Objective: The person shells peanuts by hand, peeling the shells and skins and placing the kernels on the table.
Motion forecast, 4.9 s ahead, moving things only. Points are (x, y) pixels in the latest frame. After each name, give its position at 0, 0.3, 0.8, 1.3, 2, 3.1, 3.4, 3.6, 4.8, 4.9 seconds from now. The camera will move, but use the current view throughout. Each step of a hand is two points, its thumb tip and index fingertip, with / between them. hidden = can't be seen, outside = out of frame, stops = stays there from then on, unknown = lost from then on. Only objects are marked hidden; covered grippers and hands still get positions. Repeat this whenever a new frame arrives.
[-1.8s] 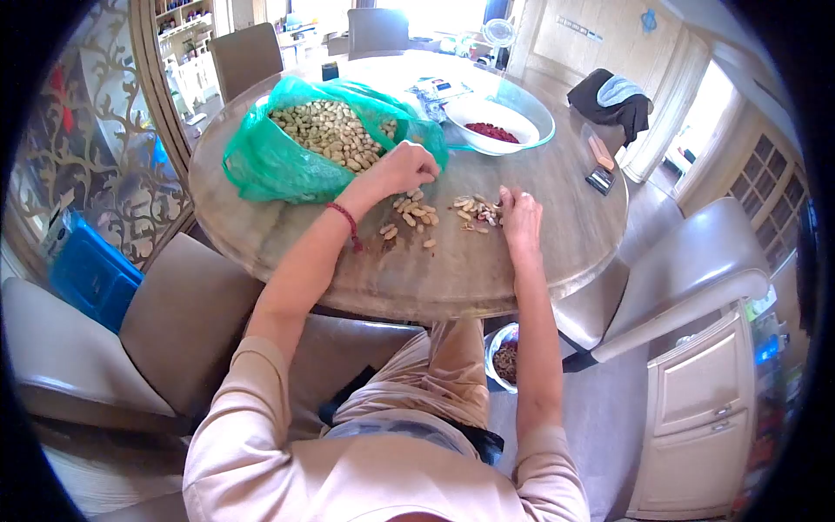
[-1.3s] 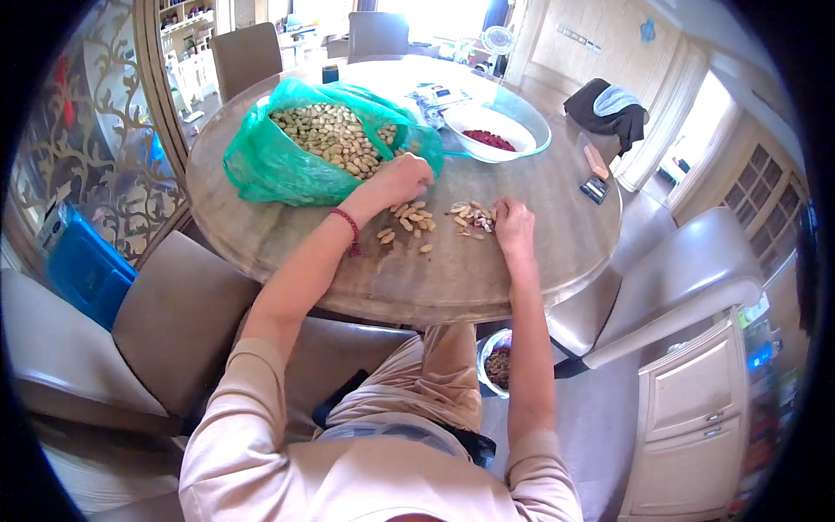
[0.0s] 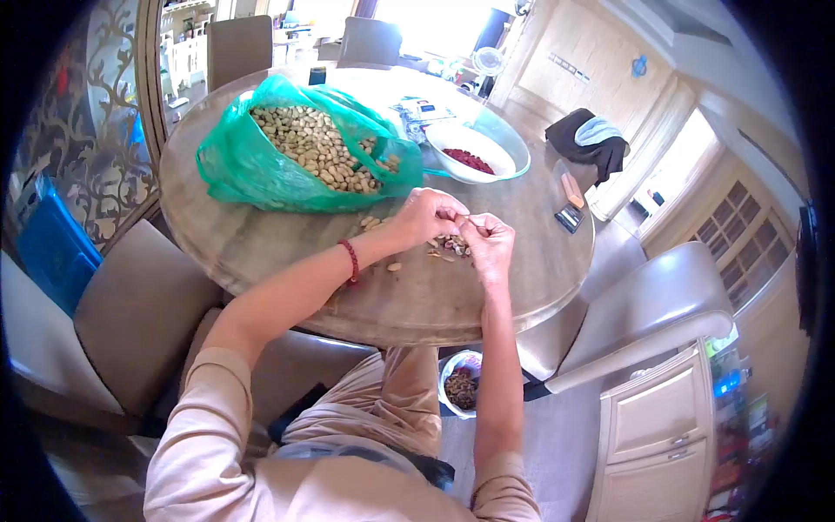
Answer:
left hand: (454, 226)/(465, 215) (459, 233)/(469, 220) (458, 224)/(461, 216) (462, 220)/(465, 215) (458, 221)/(460, 214) (455, 217)/(453, 217) (440, 198)/(438, 196) (411, 210)/(408, 208) (454, 211)/(457, 216) (454, 212)/(458, 217)
right hand: (459, 219)/(462, 226) (464, 217)/(466, 229) (464, 210)/(454, 224) (476, 208)/(461, 223) (472, 213)/(462, 216) (465, 213)/(456, 226) (475, 219)/(479, 226) (480, 220)/(483, 229) (462, 216)/(463, 210) (461, 217)/(462, 213)

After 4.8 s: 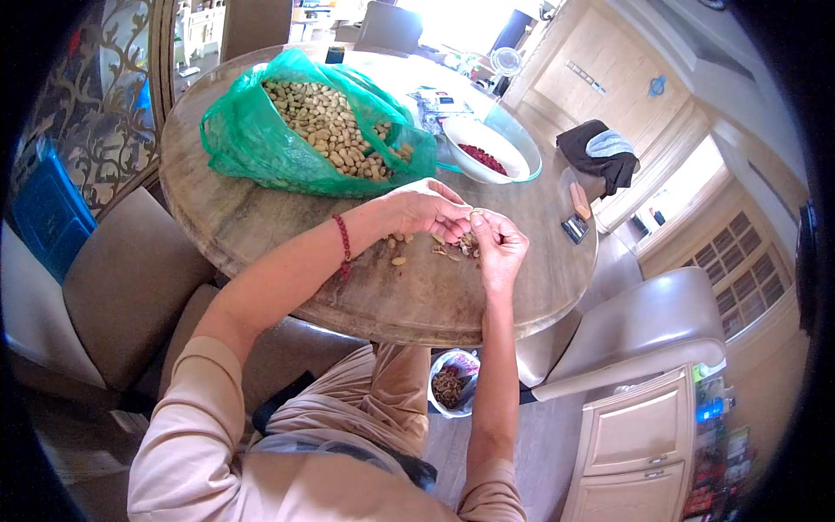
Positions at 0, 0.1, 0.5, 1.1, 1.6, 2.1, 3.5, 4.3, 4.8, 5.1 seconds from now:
left hand: (468, 209)/(471, 216) (469, 211)/(471, 217) (468, 227)/(482, 218) (469, 223)/(473, 218) (471, 219)/(478, 213) (462, 219)/(469, 211) (455, 225)/(463, 215) (408, 215)/(408, 207) (422, 228)/(420, 218) (450, 223)/(455, 213)
right hand: (475, 216)/(477, 210) (475, 217)/(476, 213) (476, 217)/(477, 226) (476, 216)/(469, 221) (482, 214)/(474, 220) (473, 220)/(476, 214) (481, 221)/(480, 219) (497, 219)/(493, 227) (464, 223)/(458, 231) (464, 221)/(458, 223)

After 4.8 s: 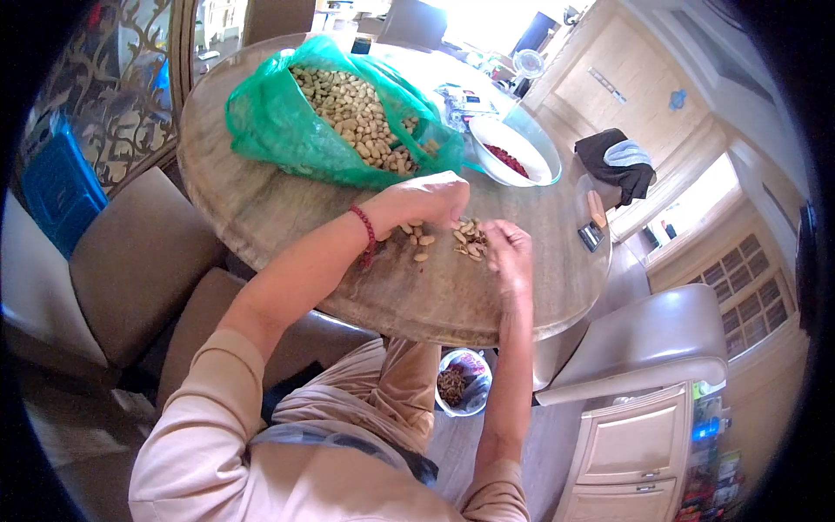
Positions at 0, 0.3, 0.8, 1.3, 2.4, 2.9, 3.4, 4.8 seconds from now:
peanut in shell: hidden (481, 220) (509, 215) (502, 215) (504, 216) (498, 218) (494, 213) (502, 217)
left hand: (445, 226)/(444, 216) (475, 223)/(480, 214) (505, 219)/(506, 212) (495, 218)/(496, 215) (500, 222)/(504, 214) (498, 217)/(499, 212) stops
right hand: (488, 224)/(482, 231) (489, 222)/(482, 224) (512, 220)/(504, 216) (497, 221)/(503, 204) (510, 217)/(503, 215) (509, 216)/(500, 219) (509, 216)/(498, 218) (500, 224)/(499, 218)

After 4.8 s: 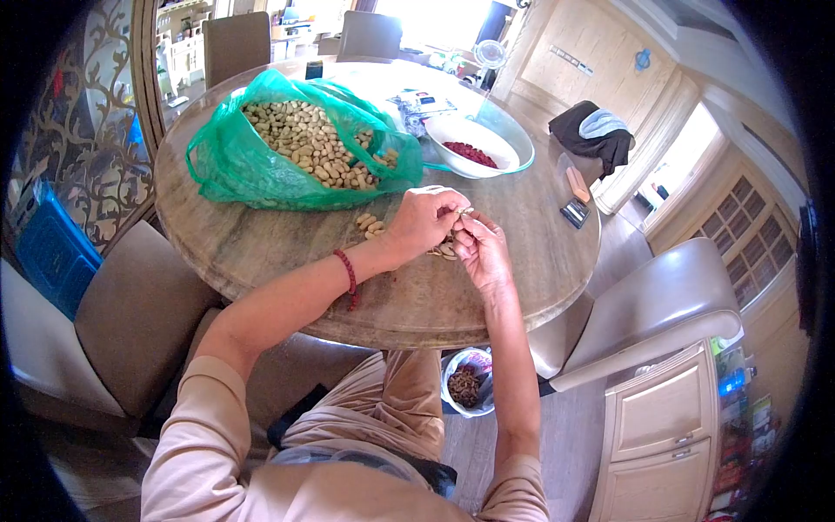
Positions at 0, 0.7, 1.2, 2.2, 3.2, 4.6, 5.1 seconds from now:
left hand: (457, 212)/(463, 204) (454, 213)/(462, 204) (446, 215)/(461, 207) (386, 233)/(384, 218) (448, 201)/(449, 198) (460, 210)/(459, 208) (456, 205)/(456, 197)

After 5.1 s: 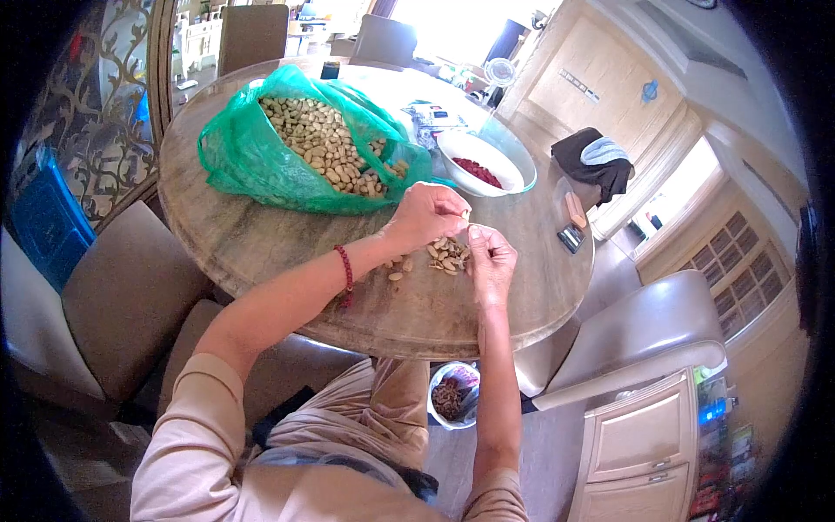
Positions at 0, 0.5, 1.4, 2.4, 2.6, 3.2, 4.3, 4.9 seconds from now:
left hand: (464, 222)/(465, 215) (461, 234)/(464, 229) (463, 220)/(466, 219) (462, 215)/(464, 214) (462, 216)/(465, 213) (465, 225)/(468, 222) (456, 233)/(459, 228) (455, 203)/(456, 192)
right hand: (473, 230)/(467, 230) (470, 233)/(465, 232) (486, 227)/(472, 229) (489, 236)/(484, 226) (484, 240)/(477, 230) (468, 233)/(463, 234) (497, 236)/(493, 245) (552, 147)/(517, 153)

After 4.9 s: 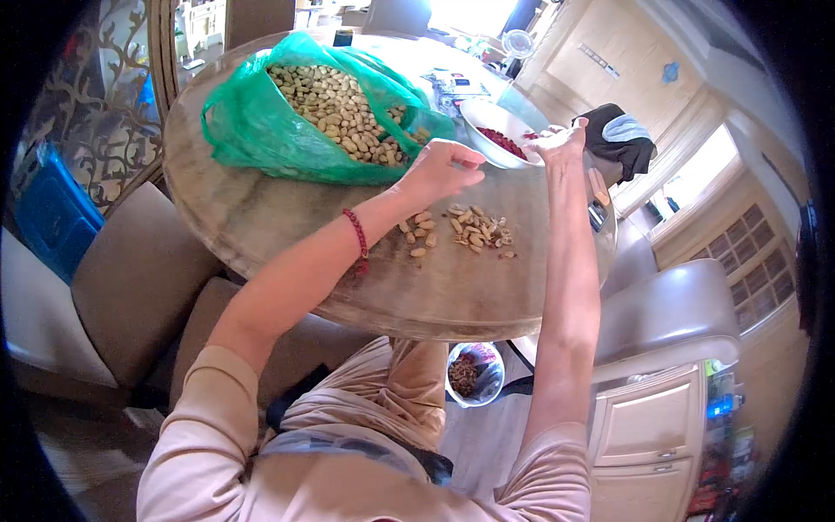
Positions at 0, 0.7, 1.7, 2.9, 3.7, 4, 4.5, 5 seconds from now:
peanut in shell: hidden (431, 219) (479, 192) (497, 201) (490, 196) (490, 191) (495, 196) hidden
left hand: (483, 175)/(483, 163) (471, 161)/(473, 152) (475, 193)/(474, 190) (485, 219)/(503, 204) (492, 205)/(494, 201) (488, 196)/(492, 187) (487, 194)/(498, 189) (470, 205)/(480, 197)
right hand: (582, 120)/(544, 125) (441, 220)/(442, 215) (483, 197)/(481, 192) (495, 200)/(502, 218) (501, 194)/(489, 203) (500, 195)/(487, 196) (496, 199)/(492, 194) (515, 203)/(513, 193)

